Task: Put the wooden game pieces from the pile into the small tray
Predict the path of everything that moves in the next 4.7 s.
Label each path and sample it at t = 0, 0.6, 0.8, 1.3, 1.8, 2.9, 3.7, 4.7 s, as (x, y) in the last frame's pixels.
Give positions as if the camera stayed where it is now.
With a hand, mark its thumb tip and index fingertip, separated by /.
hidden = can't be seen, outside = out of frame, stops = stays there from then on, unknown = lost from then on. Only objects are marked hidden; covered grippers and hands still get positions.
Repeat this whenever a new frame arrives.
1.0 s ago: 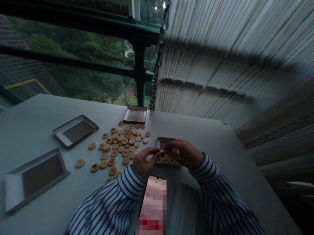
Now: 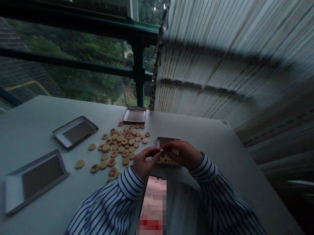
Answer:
round wooden game piece: (161, 151) (160, 151) (161, 151) (160, 151) (160, 150) (160, 150) (170, 150) (171, 153)
right hand: (165, 153)/(162, 150) (165, 154)/(161, 151) (165, 154)/(161, 151) (166, 154)/(162, 151) (165, 154)/(162, 151) (163, 156)/(161, 152) (171, 152)/(169, 150) (172, 153)/(173, 153)

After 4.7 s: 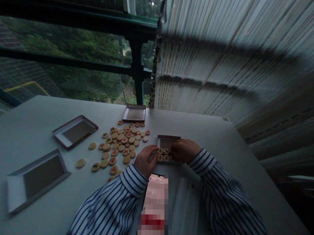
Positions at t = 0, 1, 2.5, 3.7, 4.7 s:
right hand: (172, 151)/(173, 151) (174, 153)/(172, 152) (174, 153)/(172, 153) (170, 150)/(168, 147) (183, 143)/(182, 141)

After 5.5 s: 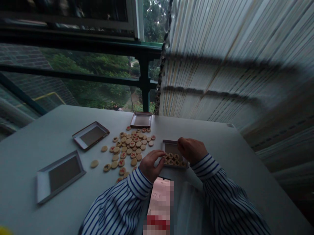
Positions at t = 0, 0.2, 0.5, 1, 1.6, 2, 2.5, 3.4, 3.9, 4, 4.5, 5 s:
left hand: (163, 159)/(166, 155) (162, 161)/(165, 155) (154, 161)/(156, 155) (116, 156)/(117, 150) (105, 166)/(104, 161) (106, 168)/(106, 164) stops
right hand: (179, 143)/(180, 144) (179, 144)/(179, 145) (177, 145)/(178, 145) (174, 146)/(171, 143) (151, 153)/(149, 149) (130, 167)/(129, 164) (121, 172)/(118, 167) (123, 172)/(118, 167) (123, 172)/(118, 167) (122, 173)/(118, 167) (122, 172)/(118, 167) (122, 170)/(118, 164)

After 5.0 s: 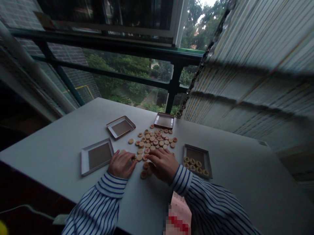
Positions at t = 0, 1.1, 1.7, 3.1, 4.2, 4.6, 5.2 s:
round wooden game piece: (134, 159) (157, 160) (170, 158) (187, 156) (188, 158) stops
left hand: (135, 160)/(134, 156) (157, 164)/(158, 156) (170, 161)/(172, 154) (188, 160)/(190, 153) (189, 165)/(191, 157) (189, 164)/(189, 156) (188, 162)/(188, 157)
right hand: (149, 164)/(146, 158) (177, 156)/(173, 149) (186, 156)/(182, 151) (200, 154)/(198, 153) (192, 159)/(190, 159) (193, 159)/(190, 158) (195, 162)/(190, 157)

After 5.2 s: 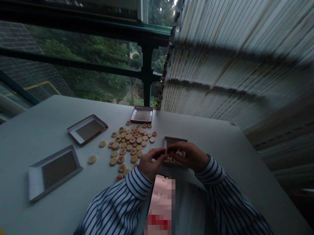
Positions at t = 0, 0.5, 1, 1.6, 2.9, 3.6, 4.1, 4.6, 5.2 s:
round wooden game piece: (166, 152) (167, 152) (176, 149) (184, 151) (185, 154) stops
left hand: (166, 156)/(166, 150) (167, 156)/(168, 151) (168, 162)/(168, 152) (166, 163)/(167, 153) stops
right hand: (172, 155)/(167, 151) (171, 158)/(168, 152) (179, 153)/(176, 149) (186, 153)/(185, 150) (185, 155)/(185, 153) (187, 157)/(184, 155) (187, 156)/(185, 152) (189, 147)/(186, 147) (183, 144)/(181, 143)

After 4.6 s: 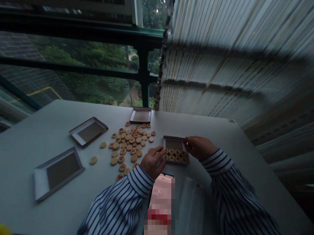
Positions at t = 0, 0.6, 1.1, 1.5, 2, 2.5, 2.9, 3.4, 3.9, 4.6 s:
round wooden game piece: (114, 136) (114, 136) (114, 136) (114, 136) (114, 135) (113, 135) (113, 135) (109, 134) (107, 134) (120, 136)
left hand: (165, 159)/(167, 152) (162, 159)/(164, 151) (134, 149)/(136, 142) (114, 136)/(114, 130) (114, 133)/(114, 128) (115, 135)/(116, 130) (115, 135)/(116, 131) (114, 133)/(114, 127) (114, 132)/(111, 125) (126, 138)/(123, 130)
right hand: (187, 145)/(185, 144) (181, 142)/(179, 141) (171, 144)/(169, 142) (159, 143)/(156, 141) (135, 137)/(133, 131) (125, 141)/(124, 131) (125, 142)/(125, 132) (126, 140)/(125, 131) (127, 137)/(127, 128) (144, 138)/(143, 129)

